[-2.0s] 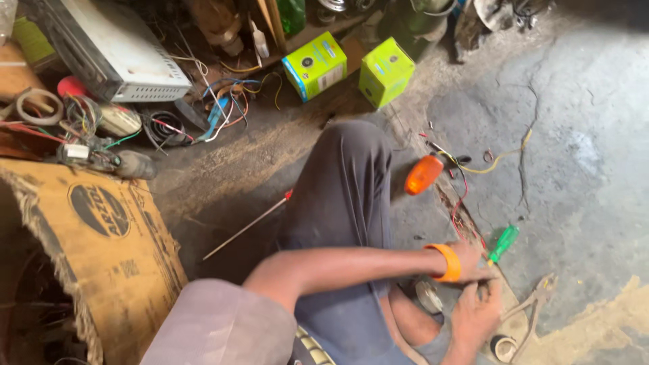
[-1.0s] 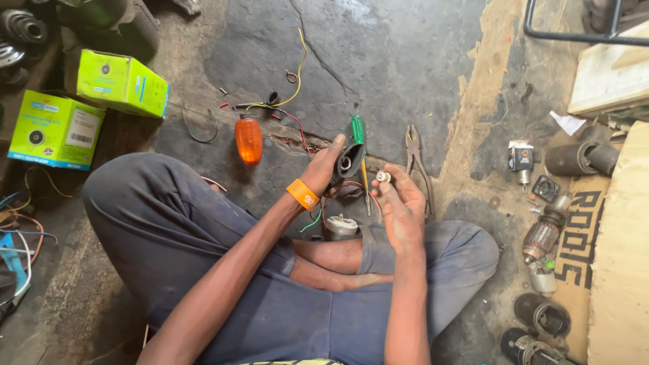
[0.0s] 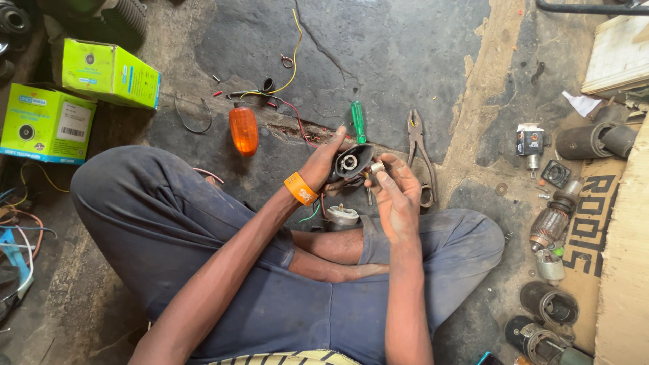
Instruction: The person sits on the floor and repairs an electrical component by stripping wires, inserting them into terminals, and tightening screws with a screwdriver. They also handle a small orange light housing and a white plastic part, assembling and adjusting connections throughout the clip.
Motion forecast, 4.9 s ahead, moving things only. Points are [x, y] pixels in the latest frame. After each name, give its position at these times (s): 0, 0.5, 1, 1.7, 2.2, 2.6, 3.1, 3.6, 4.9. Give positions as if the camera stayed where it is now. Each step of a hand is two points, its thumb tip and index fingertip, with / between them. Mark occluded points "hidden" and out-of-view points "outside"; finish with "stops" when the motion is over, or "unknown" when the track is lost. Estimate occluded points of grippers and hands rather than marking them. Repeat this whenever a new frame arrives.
black indicator housing: [351, 163] [357, 161] [352, 154] [348, 153] [344, 152] [337, 153] [323, 155] [305, 159] [305, 159]
small light bulb: [377, 168] [381, 164] [383, 161] [378, 172] [366, 177] hidden hidden hidden hidden
white and silver lamp reflector: [342, 216] [342, 216] [342, 216] [342, 216] [342, 216] [342, 216] [343, 209] [376, 180] [396, 226]
left hand: [339, 127]/[364, 165] [351, 143]/[359, 152] [346, 140]/[355, 145] [345, 136]/[349, 152] [352, 147]/[346, 153] [345, 155]/[331, 142] [329, 161]/[316, 139] [368, 192]/[381, 169] [369, 221]/[404, 198]
right hand: [383, 174]/[385, 155] [380, 175]/[386, 158] [393, 167]/[386, 159] [386, 172]/[377, 162] [364, 176]/[364, 172] [355, 184]/[358, 177] [344, 219]/[349, 206] [368, 196]/[368, 187] [405, 259]/[410, 246]

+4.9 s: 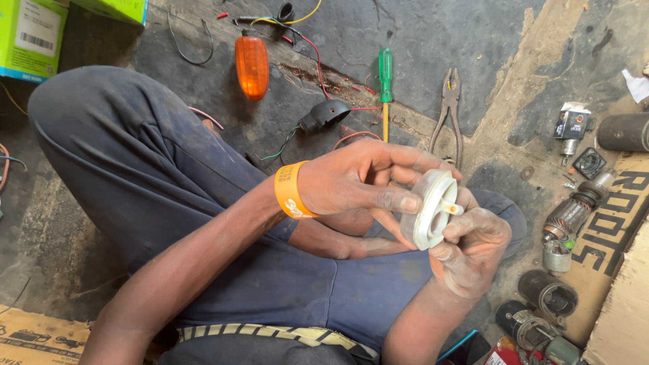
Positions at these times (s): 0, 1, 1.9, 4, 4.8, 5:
white and silver lamp reflector: [432, 209] [425, 213] [424, 215] hidden hidden [359, 178]
right hand: [438, 249]/[445, 233] [443, 250]/[461, 219] [443, 248]/[465, 217] unknown

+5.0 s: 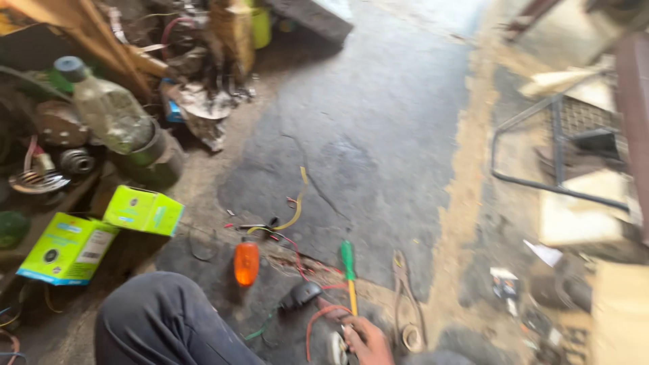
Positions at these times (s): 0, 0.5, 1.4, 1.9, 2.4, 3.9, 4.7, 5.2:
small light bulb: hidden hidden [358, 341] [350, 351] [348, 351] [375, 339] hidden hidden
white and silver lamp reflector: [337, 349] [339, 356] [333, 363] [346, 345] [343, 346] [337, 334] [326, 335] [326, 335]
left hand: [105, 87]/[79, 90] [307, 292]/[300, 287] [348, 343]/[347, 327] [345, 344]/[349, 321] [342, 349]/[348, 323] [336, 354]/[334, 322] [236, 211]/[238, 205] [5, 105]/[0, 96]
right hand: [346, 328]/[342, 321] [362, 350]/[360, 337] [363, 352]/[364, 338] [354, 360]/[355, 346] [352, 358]/[354, 344] [387, 342]/[386, 323] [375, 323]/[370, 315] [375, 325]/[370, 318]

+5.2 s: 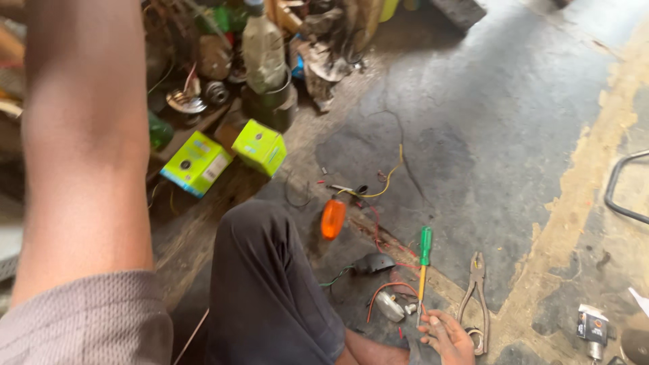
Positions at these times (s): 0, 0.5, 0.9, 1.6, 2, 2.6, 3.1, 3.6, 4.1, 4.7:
black indicator housing: [373, 263] [373, 263] [383, 263] [379, 273] [380, 271] [419, 291] [409, 285] [390, 283] [387, 278] [382, 273]
small light bulb: hidden hidden [413, 311] [423, 305] [429, 300] [439, 303] [439, 306] [437, 303] [425, 293] [403, 230]
left hand: [196, 28]/[195, 20] [336, 178]/[336, 171] [374, 269]/[394, 251] [371, 265]/[389, 248] [374, 275]/[379, 246] [429, 283]/[426, 291] [424, 282]/[402, 278] [401, 280]/[395, 257] [423, 289]/[419, 287] [412, 236]/[404, 231]
right hand: [433, 317]/[428, 309] [436, 323]/[430, 318] [411, 320]/[417, 305] [410, 324]/[418, 303] [432, 310]/[433, 297] [443, 313]/[447, 299] [440, 316]/[446, 302] [439, 311]/[439, 298] [429, 303]/[426, 292] [427, 297]/[431, 291]

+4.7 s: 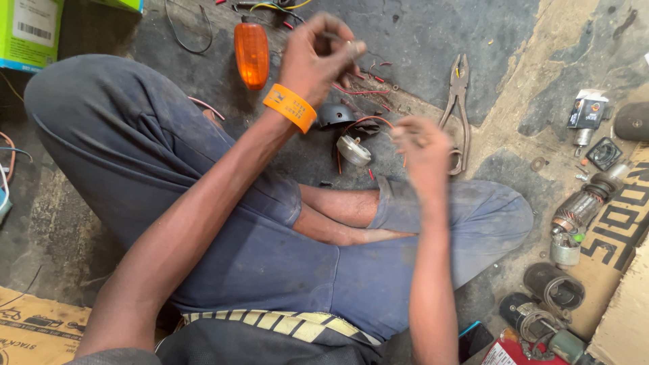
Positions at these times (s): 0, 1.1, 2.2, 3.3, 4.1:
small light bulb: [350, 45] [386, 113] hidden [403, 84] [390, 111]
reddish-brown sandpaper piece: [367, 126] [398, 111] [401, 118] [428, 116] [402, 117]
left hand: [363, 51]/[351, 47] [390, 115]/[389, 104] [395, 119]/[393, 107] [400, 89]/[401, 77] [403, 115]/[390, 91]
right hand: [395, 130]/[399, 122] [397, 118]/[405, 104] [400, 113]/[403, 106] [429, 114]/[423, 109] [407, 109]/[409, 106]

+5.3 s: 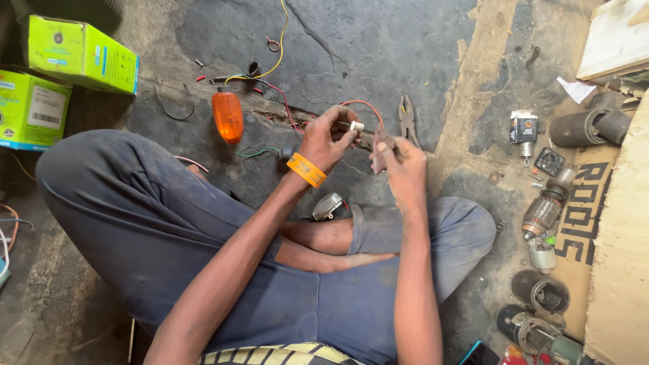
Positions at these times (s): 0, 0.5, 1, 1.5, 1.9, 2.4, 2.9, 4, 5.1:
small light bulb: [356, 127] [361, 145] [356, 140] [354, 130] [363, 126] [361, 139] [359, 143] [350, 131] [360, 135]
reddish-brown sandpaper piece: [380, 150] [374, 137] [367, 153] [361, 162] [385, 147] [377, 141] [376, 142] [360, 157] [378, 145]
left hand: [355, 130]/[354, 117] [365, 148]/[356, 134] [366, 147]/[353, 134] [356, 134]/[346, 124] [363, 131]/[361, 124] [365, 139]/[358, 128] [366, 145]/[353, 128] [353, 133]/[343, 123] [365, 137]/[361, 127]
right hand: [379, 146]/[375, 145] [371, 137]/[374, 146] [369, 139]/[370, 145] [360, 154]/[359, 158] [384, 140]/[382, 136] [372, 137]/[376, 136] [368, 138]/[374, 146] [359, 154]/[362, 165] [376, 134]/[373, 129]

